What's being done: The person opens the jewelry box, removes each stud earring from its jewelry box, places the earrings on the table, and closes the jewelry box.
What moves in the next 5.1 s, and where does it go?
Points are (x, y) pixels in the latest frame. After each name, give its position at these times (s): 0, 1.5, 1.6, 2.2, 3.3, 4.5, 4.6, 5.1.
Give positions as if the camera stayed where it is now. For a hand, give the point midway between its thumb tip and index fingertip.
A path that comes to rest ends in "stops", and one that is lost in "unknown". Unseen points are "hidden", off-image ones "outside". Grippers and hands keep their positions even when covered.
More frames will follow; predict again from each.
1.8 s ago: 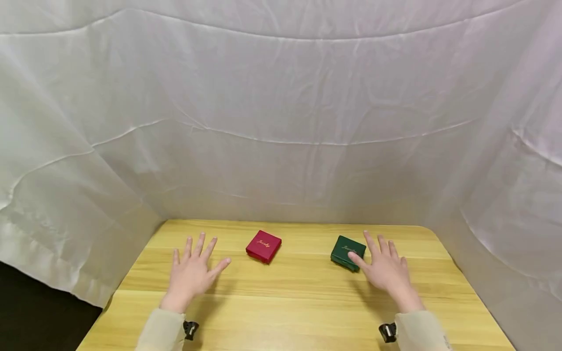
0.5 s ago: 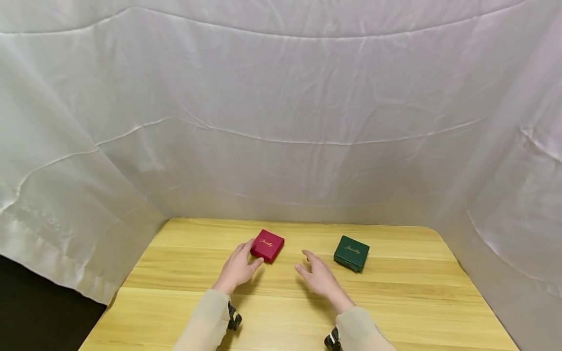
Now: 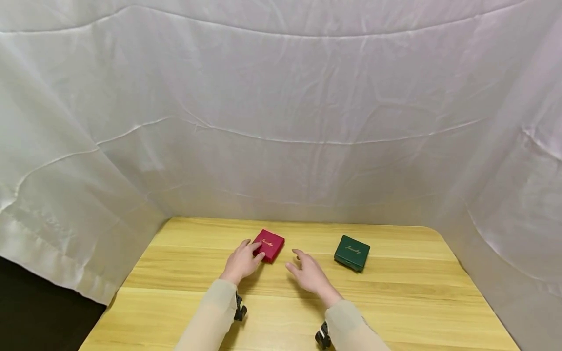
red jewelry box lid with gold lettering: (268, 244) (274, 262) (274, 263) (282, 277) (285, 294) stops
red jewelry box base with black insert: (267, 258) (274, 279) (274, 280) (282, 295) (285, 314) stops
left hand: (264, 248) (268, 262) (269, 263) (275, 276) (275, 294) (282, 296) stops
right hand: (291, 255) (286, 261) (287, 262) (296, 275) (299, 294) stops

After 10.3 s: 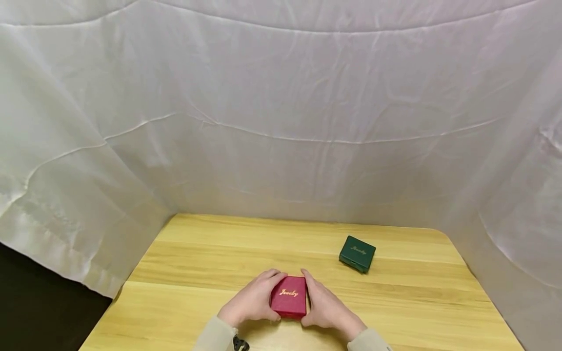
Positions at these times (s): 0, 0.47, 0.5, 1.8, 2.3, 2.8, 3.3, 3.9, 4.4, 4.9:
red jewelry box lid with gold lettering: (289, 293) (283, 288) (282, 288) (237, 254) (232, 254) stops
red jewelry box base with black insert: (290, 315) (291, 315) (291, 315) (288, 300) stops
left hand: (286, 295) (281, 290) (280, 290) (234, 258) (227, 256) (227, 255) (237, 259) (272, 286) (282, 298) (283, 300)

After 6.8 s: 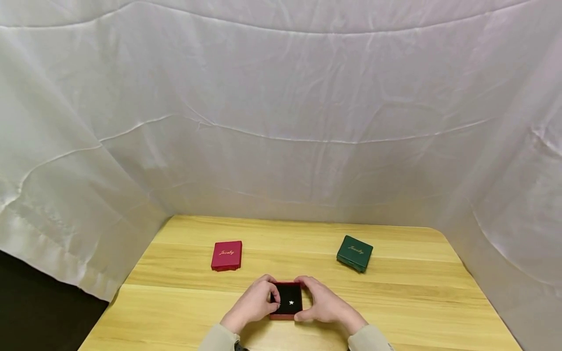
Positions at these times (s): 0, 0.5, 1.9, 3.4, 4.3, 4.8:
silver star stud earring: (279, 304) (279, 304) (221, 291) hidden (205, 293) (205, 293)
left hand: (280, 305) (281, 306) (222, 291) (208, 289) (257, 290) (281, 295)

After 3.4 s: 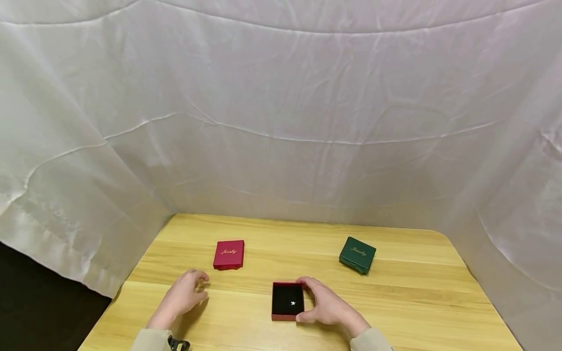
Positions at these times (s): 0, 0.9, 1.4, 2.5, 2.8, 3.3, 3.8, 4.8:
left hand: (210, 288) (259, 290) (283, 295) (294, 304) (294, 304) (294, 305) (293, 305) (288, 307)

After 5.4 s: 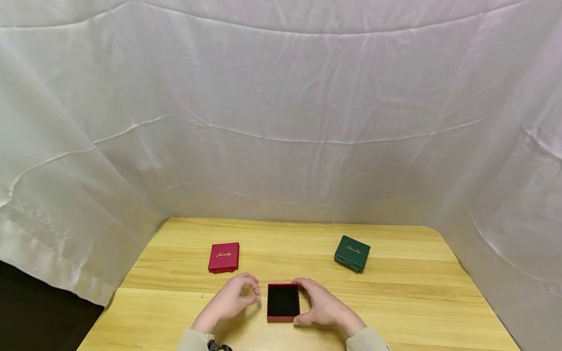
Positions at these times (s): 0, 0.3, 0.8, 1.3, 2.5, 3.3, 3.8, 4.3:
silver star stud earring: (259, 299) (241, 297) (215, 295) (211, 297) hidden hidden hidden hidden
left hand: (260, 297) (244, 296) (216, 295) (211, 295) (213, 293) (218, 259) stops

